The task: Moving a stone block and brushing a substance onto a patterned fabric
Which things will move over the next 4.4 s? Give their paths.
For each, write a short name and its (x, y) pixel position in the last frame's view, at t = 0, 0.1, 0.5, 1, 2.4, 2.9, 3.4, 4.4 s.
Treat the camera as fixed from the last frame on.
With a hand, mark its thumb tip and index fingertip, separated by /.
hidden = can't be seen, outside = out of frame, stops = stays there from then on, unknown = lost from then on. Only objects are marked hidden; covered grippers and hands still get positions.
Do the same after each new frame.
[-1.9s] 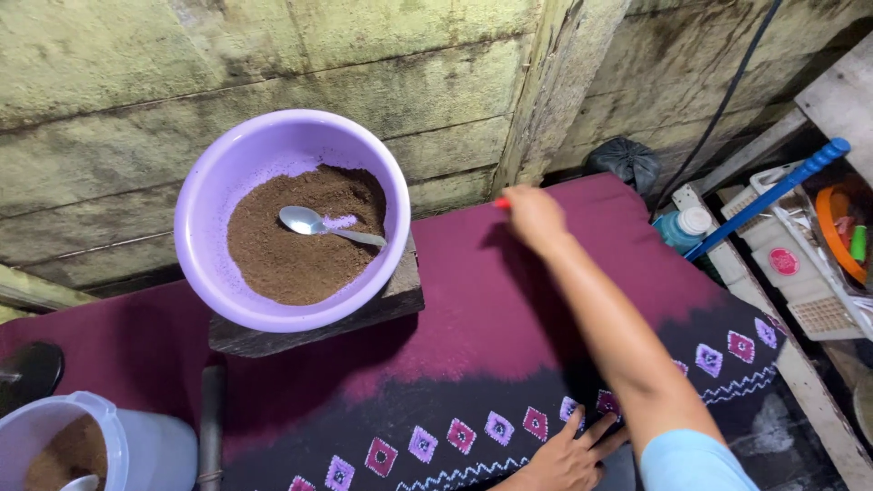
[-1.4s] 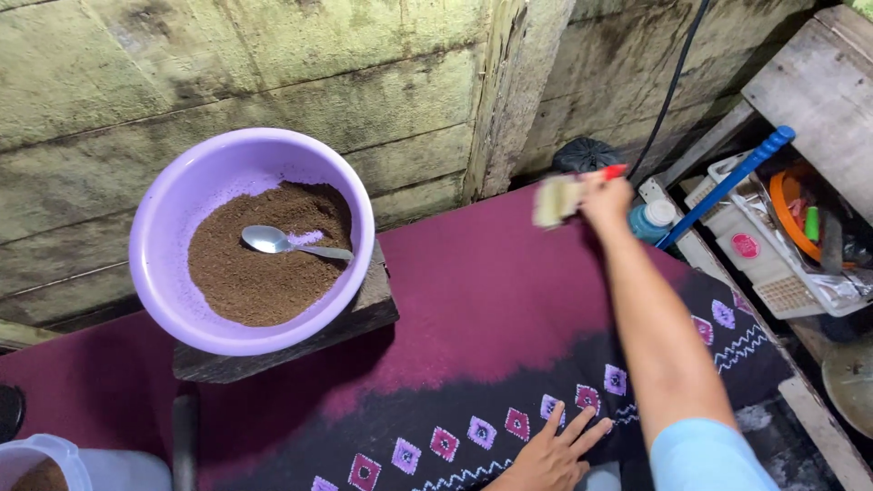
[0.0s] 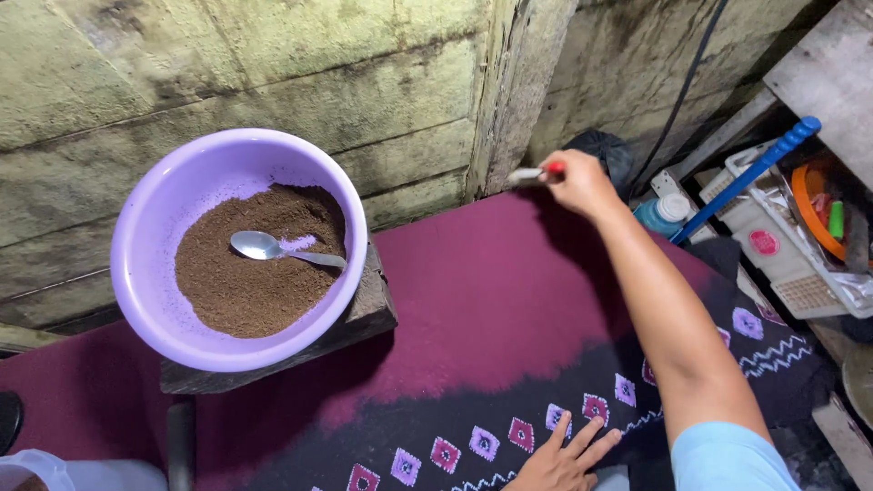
paintbrush with red-tipped handle: (537, 175) (512, 189) (570, 171) (529, 189) (633, 323) (670, 373) (573, 428) (505, 474)
left hand: (597, 482)/(597, 469) (596, 481)/(592, 475) (602, 480)/(610, 454) (601, 478)/(620, 442) outside outside outside/(504, 454) outside
right hand: (548, 175)/(543, 170) (519, 189)/(520, 184) (573, 175)/(567, 169) (544, 188)/(538, 183) (660, 304)/(648, 305) (707, 356)/(705, 375) (610, 409)/(609, 423) outside

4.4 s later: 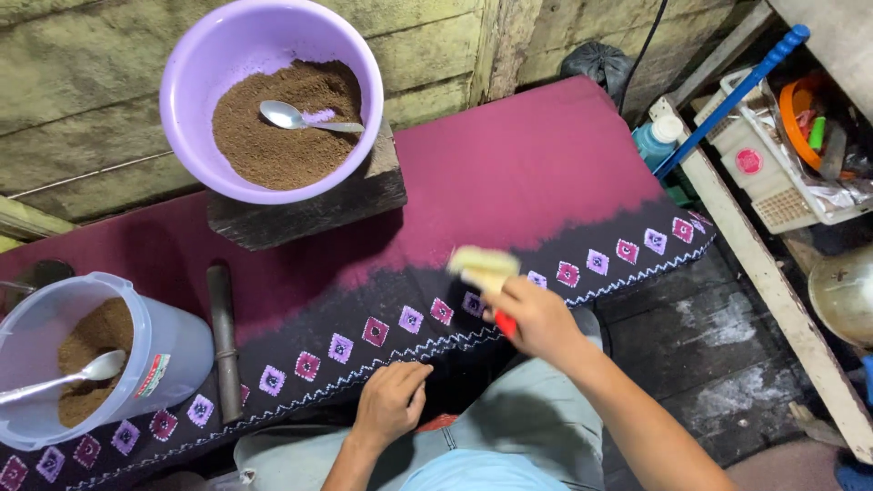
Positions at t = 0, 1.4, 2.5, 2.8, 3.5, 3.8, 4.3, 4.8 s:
paintbrush with red-tipped handle: (488, 282) (308, 369) (289, 285) (343, 389) (492, 282) (667, 214) (475, 246) (676, 205)
left hand: (418, 381)/(426, 366) (257, 422)/(262, 397) (223, 427)/(227, 406) (278, 348)/(279, 328) (395, 343)/(383, 309) (399, 353)/(393, 319) (440, 333)/(433, 298) (445, 327)/(447, 300)
right hand: (490, 315)/(487, 307) (318, 380)/(326, 367) (298, 319)/(287, 305) (358, 398)/(356, 389) (512, 261)/(508, 269) (659, 203)/(663, 212) (488, 224)/(497, 232) (697, 198)/(691, 202)

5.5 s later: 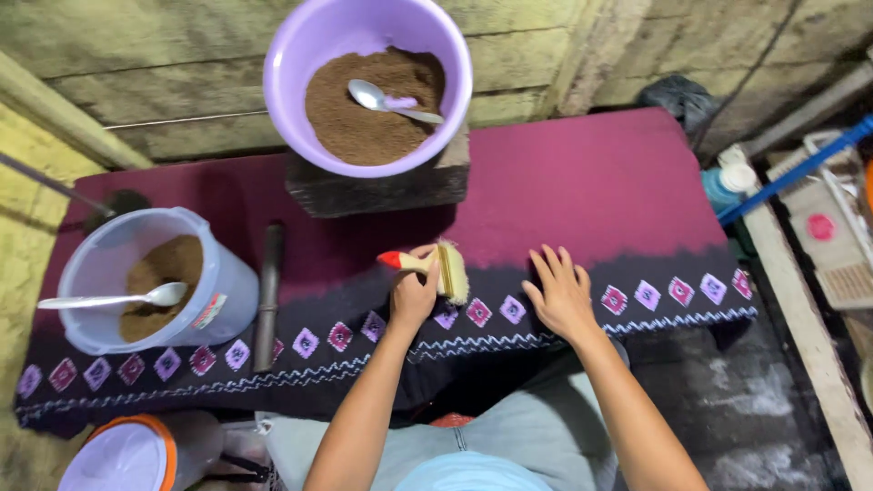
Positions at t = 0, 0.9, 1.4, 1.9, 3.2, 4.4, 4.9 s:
paintbrush with red-tipped handle: (431, 267) (267, 339) (230, 372) (267, 332) (302, 304) (51, 387) (86, 357)
dark gray pipe: (269, 297) (269, 297) (269, 297) (340, 284) (677, 239) (612, 285) (612, 285)
translucent blue bucket of brown powder with spoon: (154, 282) (154, 282) (154, 282) (154, 282) (154, 282) (162, 280) (195, 290)
left hand: (434, 263)/(431, 248) (263, 335)/(267, 324) (218, 365)/(227, 358) (262, 325)/(264, 318) (295, 298)/(298, 293) (44, 376)/(45, 358) (88, 343)/(92, 339)
right hand: (528, 283)/(532, 255) (530, 290)/(532, 262) (372, 319)/(361, 300) (354, 307)/(350, 266) (663, 267)/(673, 226) (173, 252)/(206, 226) (229, 254)/(249, 233)

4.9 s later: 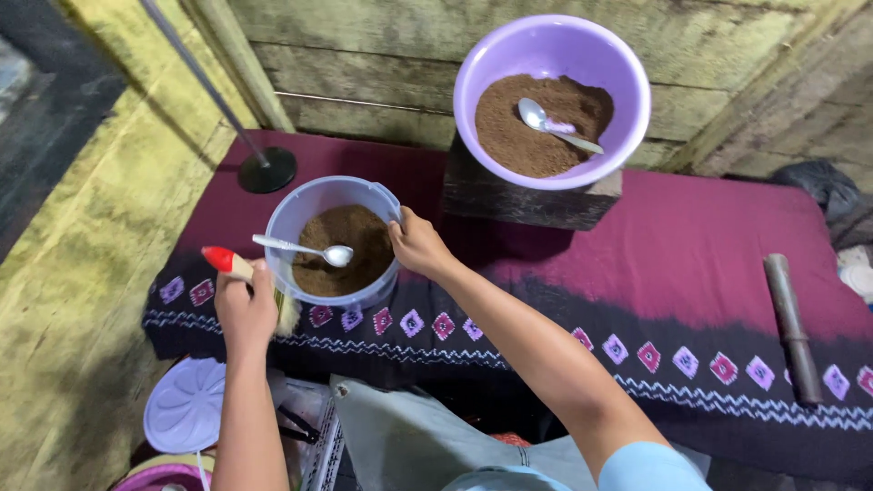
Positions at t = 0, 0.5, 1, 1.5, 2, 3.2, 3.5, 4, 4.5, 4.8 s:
paintbrush with red-tipped handle: (254, 277) (421, 294) (402, 282) (509, 252) (401, 219) (309, 267) (307, 287) (362, 178) (382, 134) (302, 80)
translucent blue bucket of brown powder with spoon: (336, 245) (558, 280) (745, 273) stops
left hand: (261, 265)/(259, 263) (423, 284)/(431, 276) (398, 271)/(402, 261) (505, 242)/(502, 243) (395, 222)/(397, 216) (305, 264)/(309, 259) (292, 289)/(298, 292) (357, 168)/(361, 169) (380, 120)/(374, 132) (318, 85)/(308, 97)
right hand: (391, 220)/(401, 207) (633, 268)/(620, 258) (831, 290)/(813, 273) (593, 290)/(587, 274) (568, 288)/(571, 261) (562, 287)/(568, 260) (562, 286)/(569, 259) (563, 288)/(570, 258) stops

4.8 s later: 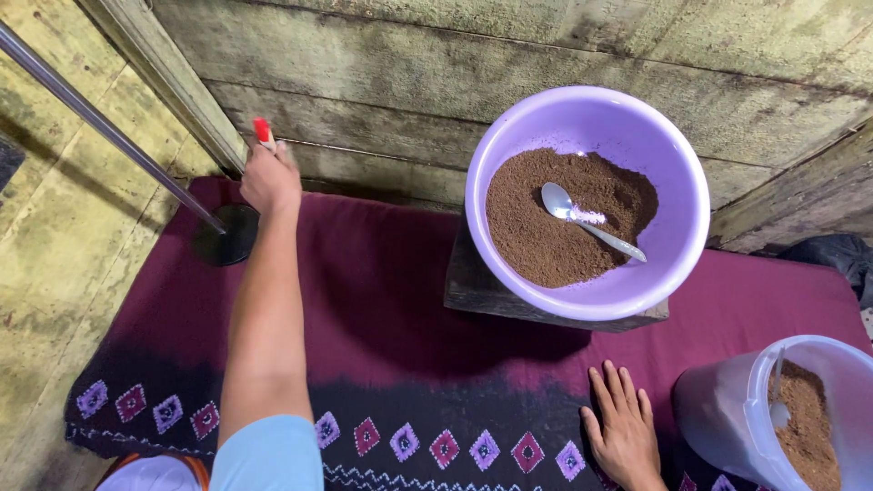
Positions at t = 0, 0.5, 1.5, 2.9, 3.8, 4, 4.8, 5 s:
paintbrush with red-tipped handle: (266, 139) (297, 188) (317, 176) (348, 145) (123, 360) (89, 381) (33, 419) (23, 468)
left hand: (286, 145)/(274, 158) (295, 175)/(292, 181) (311, 182)/(310, 184) (363, 155)/(354, 164) (119, 345)/(115, 365) (102, 371)/(95, 387) (23, 412)/(18, 414) (23, 460)/(11, 456)
right hand: (585, 411)/(593, 369) (583, 408)/(592, 367) (590, 405)/(598, 364) (591, 400)/(600, 360) (597, 467)/(600, 423) (602, 481)/(607, 435) (605, 488)/(611, 443) outside/(610, 446)

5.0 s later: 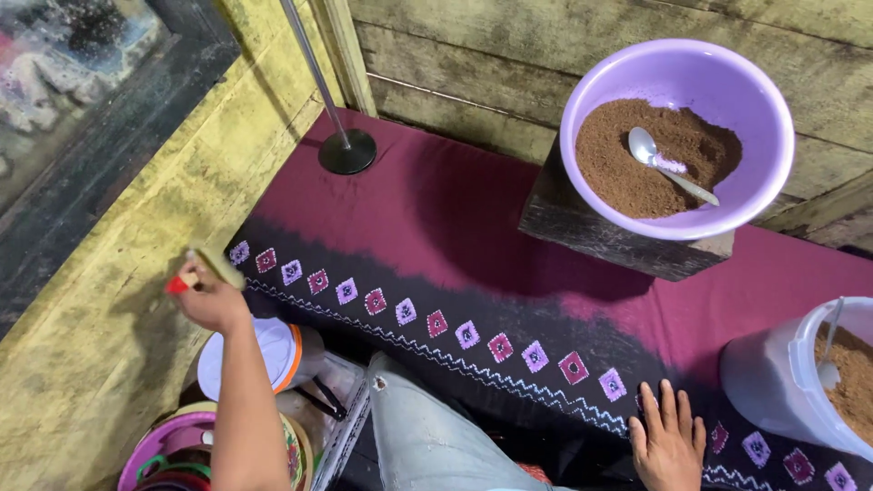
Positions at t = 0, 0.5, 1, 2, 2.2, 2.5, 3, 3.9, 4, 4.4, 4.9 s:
paintbrush with red-tipped handle: (202, 274) (494, 323) (236, 296) (315, 286) (265, 288) (443, 286) (311, 270) (484, 232) (444, 232) (222, 282) (527, 304)
left hand: (203, 270)/(198, 264) (487, 317)/(491, 314) (239, 286)/(239, 291) (310, 275)/(300, 281) (270, 282)/(255, 292) (438, 282)/(437, 283) (302, 262)/(307, 275) (472, 224)/(473, 227) (433, 227)/(432, 228) (218, 271)/(217, 280) (516, 291)/(523, 290)
right hand: (632, 423)/(646, 385) (636, 427)/(649, 390) (626, 462)/(647, 411) (656, 415)/(667, 380) (654, 414)/(667, 379) (657, 414)/(669, 380) (657, 412)/(668, 378) (658, 413)/(671, 378) (658, 414)/(670, 379) (655, 414)/(668, 378) (666, 409)/(674, 382)

